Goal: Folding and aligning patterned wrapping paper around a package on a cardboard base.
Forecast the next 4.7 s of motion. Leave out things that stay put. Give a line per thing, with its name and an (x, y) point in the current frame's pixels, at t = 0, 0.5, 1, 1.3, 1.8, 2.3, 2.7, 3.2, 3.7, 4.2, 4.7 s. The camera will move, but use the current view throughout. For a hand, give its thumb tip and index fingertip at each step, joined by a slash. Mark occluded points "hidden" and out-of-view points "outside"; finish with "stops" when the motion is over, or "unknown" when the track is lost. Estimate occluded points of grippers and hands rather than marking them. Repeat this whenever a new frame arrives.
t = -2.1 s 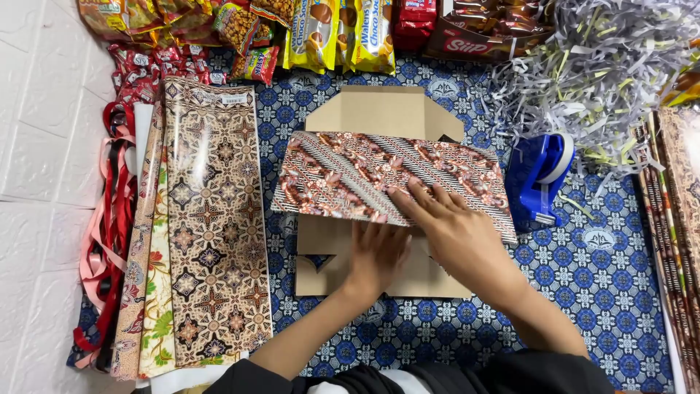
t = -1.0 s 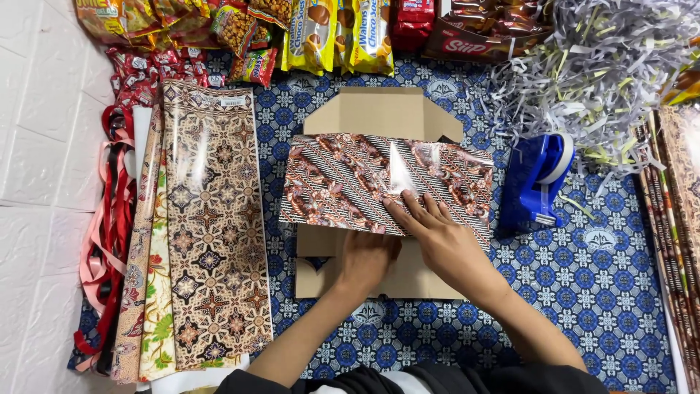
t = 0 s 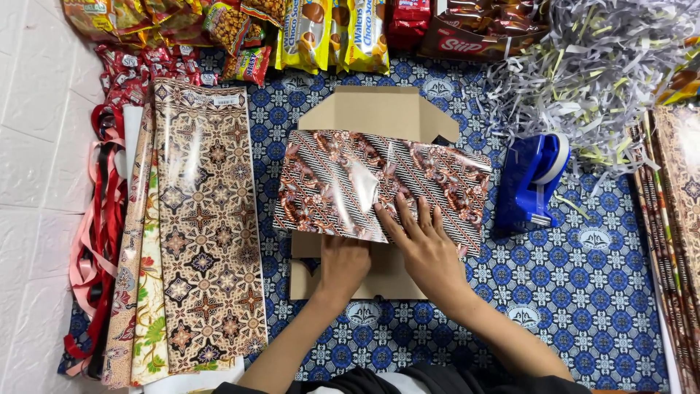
left hand: (356, 257)/(365, 240) (341, 253)/(352, 234) (359, 251)/(343, 227) (291, 196)/(281, 176) (305, 201)/(299, 201) (290, 205)/(275, 191) (372, 215)/(383, 194) (367, 212)/(380, 195) (366, 212)/(378, 196) (370, 214)/(379, 197) (366, 226)/(376, 192)
right hand: (414, 236)/(375, 209) (413, 235)/(375, 208) (411, 237)/(376, 209) (411, 235)/(377, 208) (407, 232)/(378, 210) (404, 232)/(381, 215) (408, 232)/(378, 218) (482, 217)/(487, 210) (482, 215)/(489, 199) (408, 234)/(402, 214) (396, 217)/(373, 203)

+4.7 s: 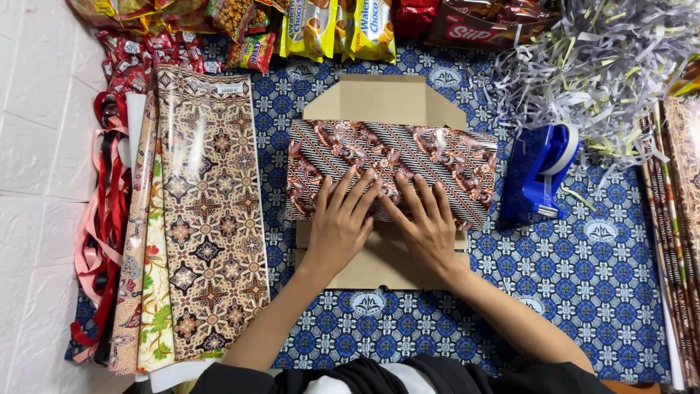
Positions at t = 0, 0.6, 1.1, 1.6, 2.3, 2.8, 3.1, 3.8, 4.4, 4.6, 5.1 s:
package in brown batik-patterned wrapping paper: (392, 173) (388, 172) (387, 177) (385, 164) stops
left hand: (370, 217)/(381, 181) (397, 243)/(393, 218) (387, 245)/(384, 232) (394, 237)/(388, 216) (393, 218)/(392, 203) (394, 225)/(388, 209) (383, 224)/(382, 209) (357, 228)/(369, 200) (353, 234)/(362, 214) (350, 232)/(358, 203) (301, 192)/(281, 178)
right hand: (401, 207)/(377, 193) (415, 212)/(378, 190) (414, 218)/(372, 194) (410, 205)/(370, 184) (409, 197)/(369, 180) (405, 200)/(369, 186) (406, 200)/(369, 186) (412, 204)/(371, 186) (402, 209)/(370, 190) stops

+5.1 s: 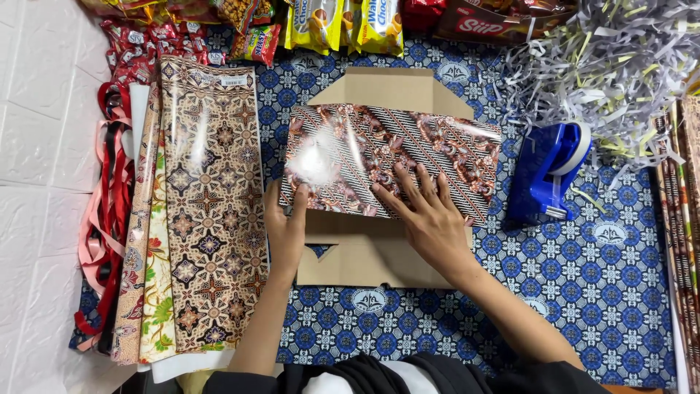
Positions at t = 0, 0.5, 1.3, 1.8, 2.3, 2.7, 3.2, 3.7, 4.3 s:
left hand: (304, 188)/(285, 173) (302, 187)/(287, 200) (342, 190)/(351, 173) (374, 191)/(382, 178) (374, 190)/(384, 176) (369, 186)/(382, 176) stops
right hand: (406, 206)/(372, 187) (398, 205)/(371, 188) (401, 206)/(372, 189) (430, 199)/(406, 185) (429, 220)/(425, 185) (396, 191)/(395, 162) (457, 200)/(482, 162) (489, 198)/(497, 191) (498, 198)/(487, 191)

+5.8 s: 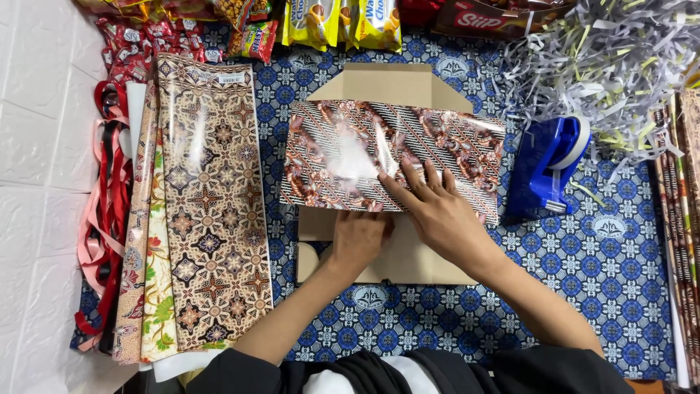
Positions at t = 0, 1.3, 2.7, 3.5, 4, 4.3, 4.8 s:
left hand: (381, 234)/(385, 211) (354, 230)/(355, 227) (309, 199)/(299, 202) (385, 183)/(384, 178) stops
right hand: (410, 205)/(380, 177) (410, 211)/(379, 181) (412, 205)/(377, 187) (414, 208)/(394, 191) (485, 196)/(504, 174) (482, 195)/(487, 174) (512, 192)/(522, 176)

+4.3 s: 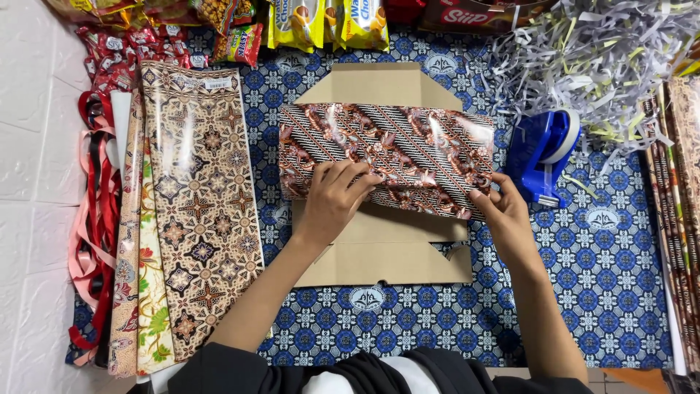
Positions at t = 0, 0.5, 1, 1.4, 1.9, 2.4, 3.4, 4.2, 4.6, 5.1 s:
right hand: (473, 192)/(478, 172) (503, 189)/(512, 173) (385, 184)/(383, 154) (386, 187)/(381, 156) (399, 190)/(390, 170) (550, 185)/(561, 168) (572, 192)/(561, 204) (563, 219)/(554, 221) (427, 230)/(418, 222) (403, 216)/(397, 193)

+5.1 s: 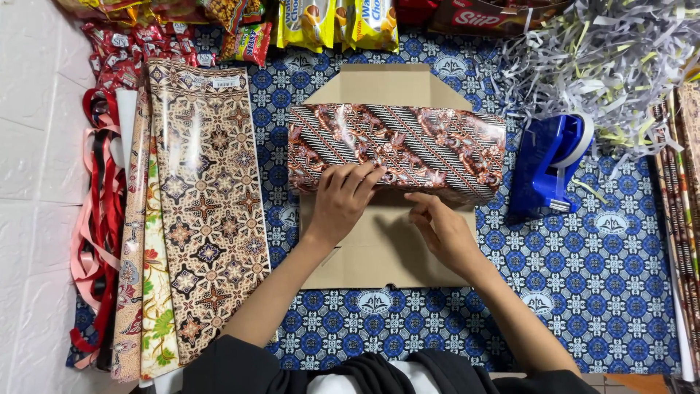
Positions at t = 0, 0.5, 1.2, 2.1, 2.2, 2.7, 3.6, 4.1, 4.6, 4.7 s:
package in brown batik-patterned wrapping paper: (396, 150) (396, 150) (397, 150) (392, 146) (392, 148) (392, 147) (378, 150) (385, 164) (381, 164) (389, 166)
left hand: (375, 186)/(380, 168) (377, 187)/(381, 168) (379, 186)/(382, 169) (377, 185)/(378, 165) (378, 184)/(379, 165) (390, 192)/(381, 164) (376, 207)/(384, 189) (347, 193)/(354, 175) (369, 130)/(345, 100) (371, 136)/(342, 103)
right hand: (414, 218)/(409, 195) (395, 203)/(395, 199) (400, 199)/(398, 195) (424, 206)/(415, 198) (410, 207)/(404, 202) (430, 194)/(420, 190) (442, 131)/(422, 119) (424, 178)/(429, 168) (431, 118)/(426, 97) (429, 118)/(424, 97)

